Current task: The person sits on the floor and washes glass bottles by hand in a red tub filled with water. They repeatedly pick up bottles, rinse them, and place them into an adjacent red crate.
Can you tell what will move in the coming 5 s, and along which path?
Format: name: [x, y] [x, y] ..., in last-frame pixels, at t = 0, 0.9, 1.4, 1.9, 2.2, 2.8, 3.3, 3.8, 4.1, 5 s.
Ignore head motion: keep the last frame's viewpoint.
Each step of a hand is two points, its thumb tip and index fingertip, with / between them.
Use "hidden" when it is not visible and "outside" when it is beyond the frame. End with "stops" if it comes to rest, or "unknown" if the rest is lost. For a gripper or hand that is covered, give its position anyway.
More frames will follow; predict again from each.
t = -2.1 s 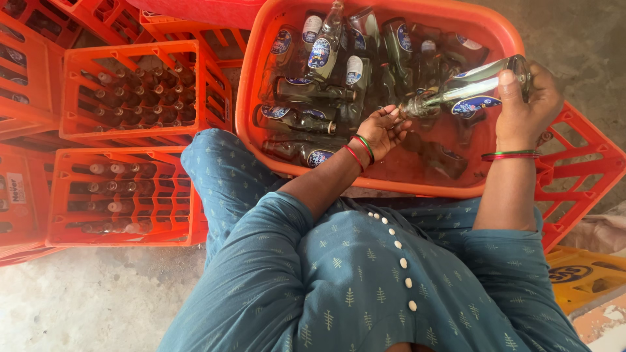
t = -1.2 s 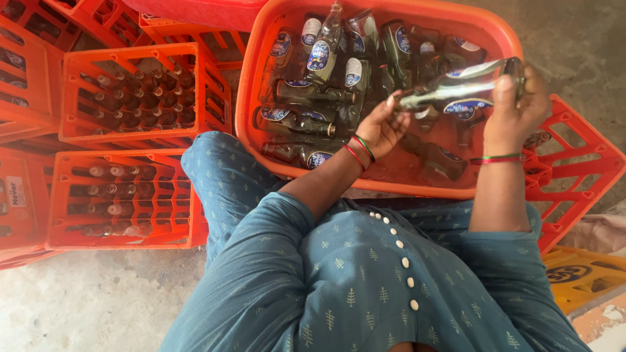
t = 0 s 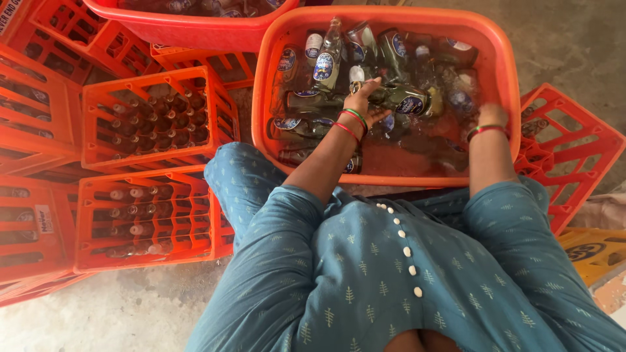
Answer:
clear glass bottle with blue label: [393, 98] [417, 95] [408, 76] [412, 68] [419, 69] [472, 49] [534, 77] [616, 200] [533, 218] [483, 202]
left hand: [377, 81]/[376, 81] [384, 71]/[386, 80] [362, 70]/[384, 77] [363, 73]/[389, 78] [371, 78]/[388, 79] [474, 83]/[476, 6] [496, 113]/[520, 37] [419, 128]/[424, 104] [383, 152]/[388, 136] [375, 130]/[361, 94]
right hand: [478, 89]/[469, 90] [442, 87]/[444, 70] [429, 83]/[429, 52] [420, 75]/[419, 47] [434, 61]/[441, 40] [457, 78]/[431, 90] [546, 70]/[563, 53] [612, 195]/outside [537, 212]/[558, 211] [480, 208]/[486, 192]

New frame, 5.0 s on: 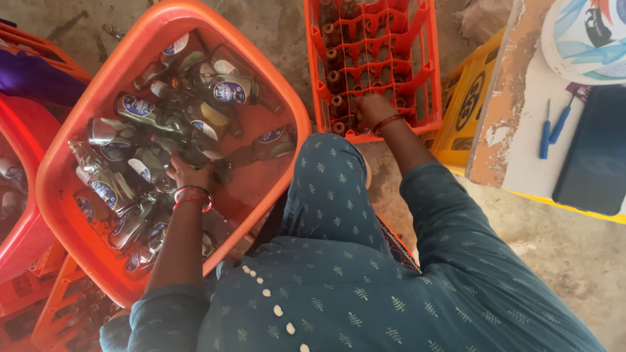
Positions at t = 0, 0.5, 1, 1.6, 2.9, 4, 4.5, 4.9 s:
clear glass bottle with blue label and red mouth ring: [196, 156] [175, 156] [186, 128] [177, 138] [197, 124] [200, 105] [192, 104] [179, 106]
left hand: [215, 162]/[171, 148] [206, 152]/[171, 167] [221, 141]/[189, 140] [136, 145]/[120, 146] [169, 132]/[168, 133] [170, 141]/[163, 140] [178, 152]/[170, 142] [147, 152]/[124, 131]
right hand: [361, 124]/[354, 104] [363, 116]/[354, 104] [236, 105]/[226, 88] [200, 125]/[204, 119] [224, 79]/[221, 93] [199, 69]/[206, 64] [184, 83]/[173, 53] [207, 71]/[190, 57]

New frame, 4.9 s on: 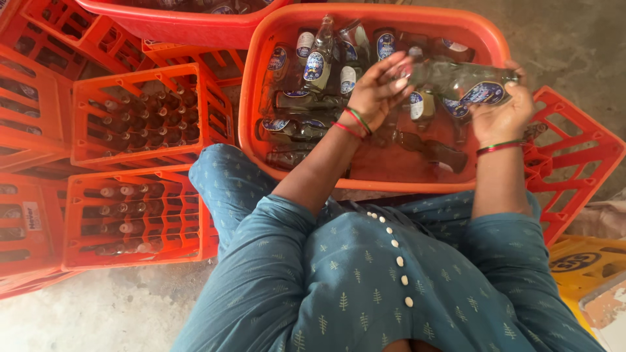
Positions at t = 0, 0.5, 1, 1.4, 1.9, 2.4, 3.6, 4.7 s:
clear glass bottle with blue label and red mouth ring: [460, 81] [474, 82] [460, 87] [456, 87] [454, 90] stops
left hand: [398, 83]/[399, 58] [398, 70]/[401, 52] [383, 97]/[380, 90] [381, 101]/[378, 96] [381, 104]/[377, 99] [382, 105]/[377, 101] [383, 111]/[379, 105] [386, 114]/[389, 112]
right hand: [514, 83]/[508, 65] [522, 81]/[533, 65] [509, 78]/[535, 56] [505, 78]/[530, 56] [501, 79]/[524, 58] [501, 79]/[523, 58] [497, 79]/[519, 58] [485, 79]/[518, 58]

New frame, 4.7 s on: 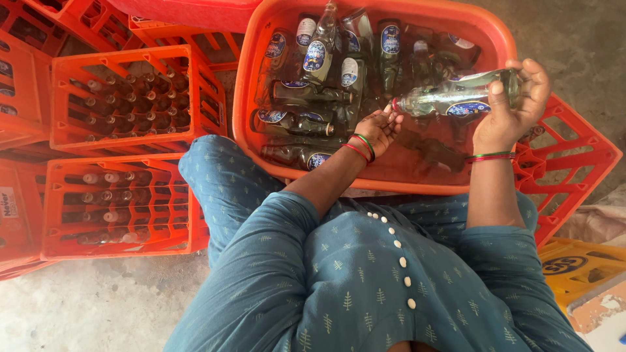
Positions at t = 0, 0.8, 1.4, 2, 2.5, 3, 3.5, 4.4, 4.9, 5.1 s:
left hand: [387, 111]/[390, 110] [388, 107]/[402, 111] [388, 104]/[403, 111] [389, 104]/[405, 112] [390, 106]/[406, 113] [391, 106]/[406, 114] [392, 107]/[407, 114] [393, 108]/[408, 115] [394, 106]/[408, 114] [394, 103]/[402, 110]
right hand: [495, 84]/[529, 64] [488, 85]/[522, 64] [485, 86]/[519, 65] [483, 86]/[517, 65] [481, 86]/[514, 66] [481, 86]/[514, 66] [478, 86]/[515, 66] [477, 86]/[514, 68] [457, 102]/[496, 76] [442, 118]/[481, 88]

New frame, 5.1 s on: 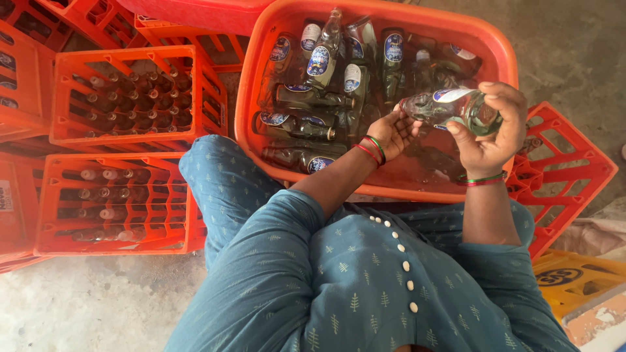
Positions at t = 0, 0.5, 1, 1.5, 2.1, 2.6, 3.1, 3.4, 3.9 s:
clear glass bottle with blue label and red mouth ring: [451, 109] [455, 106] [451, 112] [441, 124] [429, 127] [425, 132] [423, 129] [439, 109] [468, 92]
left hand: [397, 108]/[405, 116] [396, 103]/[408, 114] [404, 108]/[403, 111] [405, 118]/[402, 117] [391, 113]/[391, 115] [389, 114]/[386, 117] [389, 108]/[388, 113] [392, 96]/[396, 101] [402, 85]/[407, 89]
right hand: [448, 123]/[488, 96] [462, 107]/[500, 84] [500, 98]/[504, 98] [488, 114]/[485, 114] [471, 121]/[470, 119] [464, 123]/[462, 121] [454, 127]/[455, 125] [473, 108]/[485, 100] [507, 94]/[539, 76]

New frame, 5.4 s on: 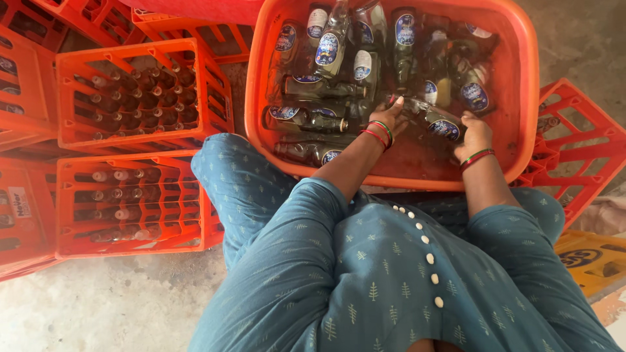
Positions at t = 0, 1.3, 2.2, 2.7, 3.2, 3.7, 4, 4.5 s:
clear glass bottle with blue label and red mouth ring: [430, 118] [438, 94] [463, 40] [470, 36] [460, 35] [452, 41] [437, 57] [394, 63]
left hand: [400, 100]/[392, 102] [398, 75]/[399, 77] [392, 59]/[400, 58] [401, 69]/[403, 62] [402, 74]/[410, 79] [379, 31]/[390, 50] [414, 17]/[401, 11] [413, 14]/[407, 6]
right hand: [464, 115]/[464, 109] [475, 95]/[482, 86] [499, 30]/[529, 1] [492, 23]/outside outside [517, 2]/[495, 27] [476, 59]/[453, 68] [461, 42]/[453, 46]

